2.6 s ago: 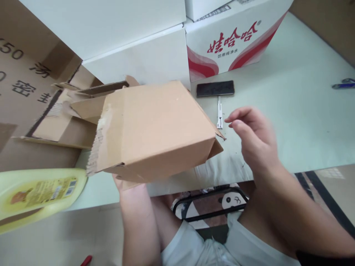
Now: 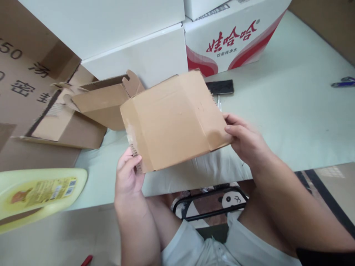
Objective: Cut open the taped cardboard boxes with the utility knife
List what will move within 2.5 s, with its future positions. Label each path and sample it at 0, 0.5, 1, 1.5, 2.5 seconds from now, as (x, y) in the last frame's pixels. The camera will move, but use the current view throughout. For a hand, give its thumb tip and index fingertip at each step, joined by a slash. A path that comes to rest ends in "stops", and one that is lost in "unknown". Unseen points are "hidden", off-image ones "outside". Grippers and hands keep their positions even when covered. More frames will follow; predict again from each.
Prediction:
brown cardboard box with torn label: (175, 122) (188, 138) (184, 137) (186, 138) (188, 138)
left hand: (142, 154)/(143, 144) (148, 159)/(147, 146) (145, 159)/(145, 148) (146, 159)/(146, 146) (147, 153)/(148, 146)
right hand: (222, 129)/(216, 125) (223, 120)/(226, 106) (224, 120)/(228, 100) (225, 120)/(216, 109) (225, 117)/(216, 109)

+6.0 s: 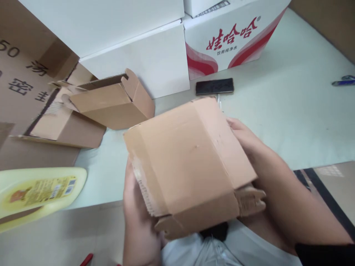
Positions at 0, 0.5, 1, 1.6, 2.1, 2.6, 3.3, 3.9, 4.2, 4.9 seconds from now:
brown cardboard box with torn label: (191, 166) (174, 152) (173, 136) (161, 104) outside (302, 13) stops
small cardboard box with clear tape: (113, 102) (113, 102) (113, 102) (113, 102) (113, 102) (113, 102) (113, 102) (113, 102) (76, 118) (136, 153)
left hand: (139, 156)/(153, 148) (128, 143)/(143, 140) (144, 150)/(141, 141) (133, 147)/(134, 138) (97, 156)/(111, 152) (83, 158)/(100, 155) (50, 178)/(76, 171) (32, 190)/(61, 181) (48, 182)/(71, 177) (100, 159)/(117, 152)
right hand: (209, 127)/(207, 125) (202, 142)/(200, 133) (212, 127)/(207, 129) (206, 147)/(209, 148) (303, 152)/(314, 157) unknown

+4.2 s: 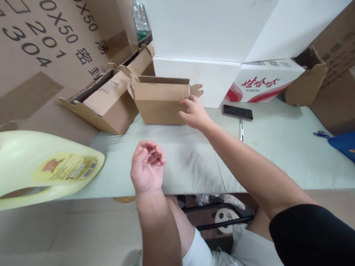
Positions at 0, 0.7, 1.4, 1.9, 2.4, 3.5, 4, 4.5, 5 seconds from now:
small cardboard box with clear tape: (163, 100) (239, 139) (256, 143) (250, 149) (243, 138) (239, 132) (239, 135) stops
left hand: (149, 146)/(153, 149) (198, 137)/(196, 137) (215, 138)/(200, 135) (211, 146)/(189, 159) (201, 140)/(193, 130) (211, 144)/(204, 130) (211, 144)/(199, 127) (211, 142)/(203, 139) (210, 142)/(202, 140)
right hand: (180, 112)/(179, 105) (255, 142)/(260, 141) (278, 152)/(272, 161) (272, 153)/(268, 162) (274, 144)/(270, 151) (258, 138)/(261, 124) (256, 141)/(260, 123) (256, 140)/(249, 132) (256, 140)/(249, 131)

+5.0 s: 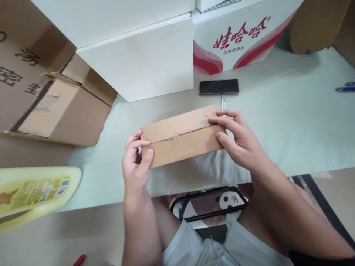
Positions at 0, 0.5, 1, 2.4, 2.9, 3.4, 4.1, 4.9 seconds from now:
small cardboard box with clear tape: (182, 136) (182, 136) (182, 136) (178, 122) (185, 115) (188, 116) (178, 125) (179, 125)
silver utility knife: (223, 103) (223, 103) (223, 103) (223, 103) (223, 103) (223, 103) (223, 103) (220, 113)
left hand: (152, 149)/(149, 146) (152, 149)/(148, 146) (150, 147)/(148, 146) (137, 144)/(137, 149) (153, 138)/(167, 145) (163, 140)/(173, 146) (167, 157)/(166, 139) (174, 161)/(176, 143)
right hand: (216, 133)/(206, 123) (216, 133)/(207, 123) (216, 133)/(206, 123) (238, 137)/(223, 114) (229, 152)/(211, 124) (207, 136)/(206, 120) (204, 149)/(189, 132) (213, 136)/(215, 123)

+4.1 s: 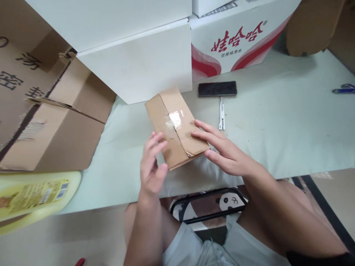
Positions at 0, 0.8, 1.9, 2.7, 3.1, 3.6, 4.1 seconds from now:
silver utility knife: (222, 114) (219, 115) (213, 121) (210, 123) (210, 124) (212, 127) (212, 127)
left hand: (166, 160)/(165, 142) (173, 163)/(175, 145) (173, 163)/(175, 145) (176, 162)/(178, 145) stops
right hand: (202, 151)/(188, 134) (212, 137)/(214, 124) (211, 139)/(214, 137) (209, 140)/(211, 133) (210, 141)/(210, 134) (211, 139)/(213, 138) (211, 139)/(214, 138)

